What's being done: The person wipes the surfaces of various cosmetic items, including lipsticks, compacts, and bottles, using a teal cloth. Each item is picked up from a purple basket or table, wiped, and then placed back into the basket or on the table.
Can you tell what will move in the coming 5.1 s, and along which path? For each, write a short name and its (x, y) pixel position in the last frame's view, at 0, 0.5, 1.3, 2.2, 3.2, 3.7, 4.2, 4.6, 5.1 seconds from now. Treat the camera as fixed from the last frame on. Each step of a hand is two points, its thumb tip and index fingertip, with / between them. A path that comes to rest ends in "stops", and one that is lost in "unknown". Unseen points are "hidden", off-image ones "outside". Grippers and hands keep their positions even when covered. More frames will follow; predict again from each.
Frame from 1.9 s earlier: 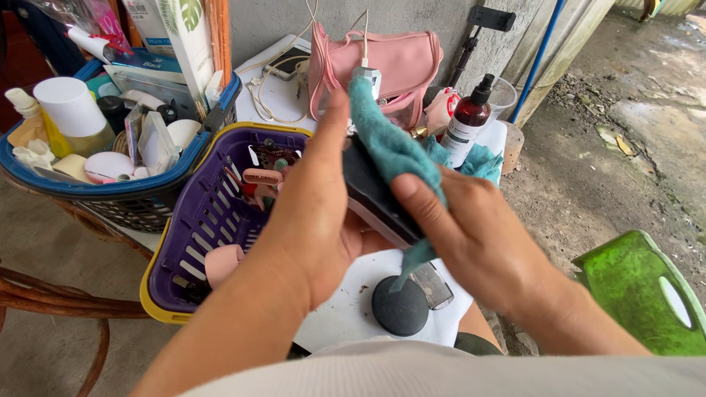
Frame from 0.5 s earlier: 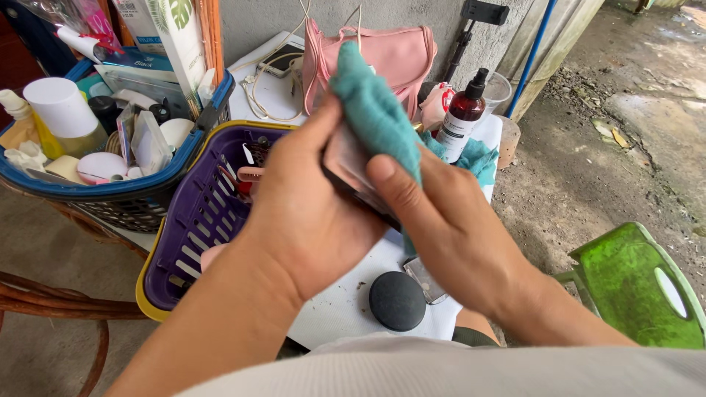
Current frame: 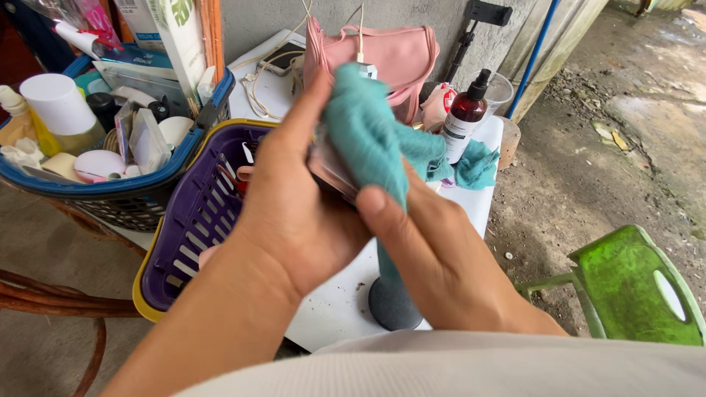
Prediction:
teal wiping cloth: (366, 135) (405, 121) (404, 169) (349, 209) (398, 156) (364, 161) (375, 133) (385, 151) (360, 156)
pink compact with black base: (340, 165) (417, 209) (260, 215) hidden hidden (251, 233) stops
clear square eyeshadow palette: hidden (319, 219) (319, 219) (329, 225) (360, 162) (342, 188) (400, 226) (375, 206) (379, 194)
left hand: (312, 76)/(362, 102) (420, 130)/(452, 141) (269, 188)/(241, 186) (283, 233)/(280, 229) (324, 93)/(399, 116) (342, 121)/(376, 123) (365, 144)/(411, 150) (342, 142)/(388, 146) (340, 111)/(384, 118)
right hand: (375, 203)/(355, 138) (438, 167)/(391, 164) (363, 201)/(406, 159) (342, 250)/(347, 207) (362, 207)/(400, 162) (359, 210)/(355, 161) (414, 199)/(411, 191) (421, 210)/(420, 196) (395, 224)/(389, 207)

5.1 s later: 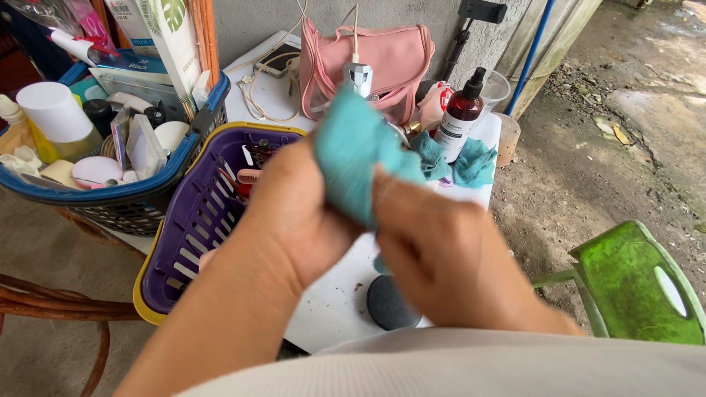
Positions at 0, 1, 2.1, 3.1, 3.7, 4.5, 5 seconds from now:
teal wiping cloth: (355, 154) (433, 210) (390, 210) (435, 214) (442, 231) (448, 255) (447, 260)
clear square eyeshadow palette: (370, 188) (380, 159) (364, 196) (368, 166) (216, 218) (249, 203) (264, 220)
left hand: (335, 111)/(379, 116) (352, 126)/(374, 121) (330, 113)/(383, 123) (363, 165)/(372, 159) (226, 212)/(191, 189) (254, 183)/(241, 190) (267, 204)/(258, 200)
right hand: (391, 222)/(385, 204) (469, 130)/(419, 145) (384, 176)/(381, 217) (416, 141)/(416, 178) (421, 173)/(428, 208) (423, 197)/(423, 222) (424, 202)/(422, 226)

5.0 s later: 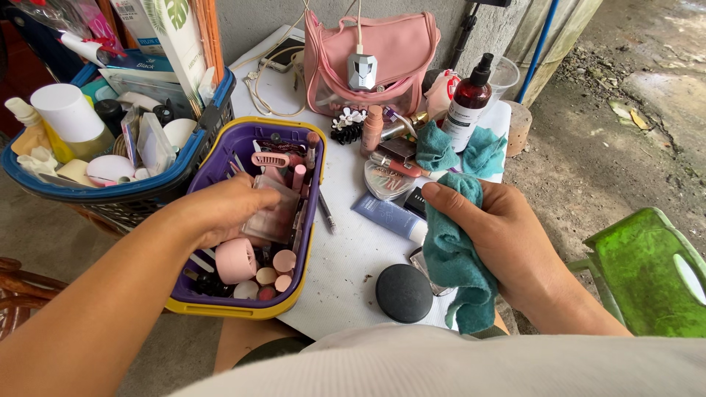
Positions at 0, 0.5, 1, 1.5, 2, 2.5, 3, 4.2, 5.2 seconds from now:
teal wiping cloth: (458, 248) (458, 183) (406, 185) (413, 163) (466, 194) (384, 151) (366, 180) (411, 167) (407, 137)
clear square eyeshadow palette: (271, 211) (268, 226) hidden hidden hidden hidden hidden hidden hidden
rounded triangular Sace Lady compact: (387, 179) (387, 179) (381, 170) (381, 156) (416, 138) (335, 121) (360, 122) (326, 191) (368, 179)
amber spray bottle: (468, 105) (468, 105) (468, 105) (468, 105) (468, 105) (468, 105) (468, 105) (465, 109) (454, 240)
left hand: (275, 196)/(267, 192) (283, 214)/(277, 220) (285, 225)/(287, 232) (282, 217)/(287, 226) (263, 210)/(266, 224) (279, 39)/(357, 37) (299, 58)/(382, 49) (281, 113)/(381, 135) (329, 128)/(385, 126)
right hand: (433, 189)/(431, 213) (423, 175)/(451, 164) (375, 200)/(405, 176) (389, 175)/(404, 166) (462, 130)/(453, 143) (390, 206)/(389, 165) (415, 227)/(376, 189) (452, 111)/(483, 88) (408, 246)/(400, 171)

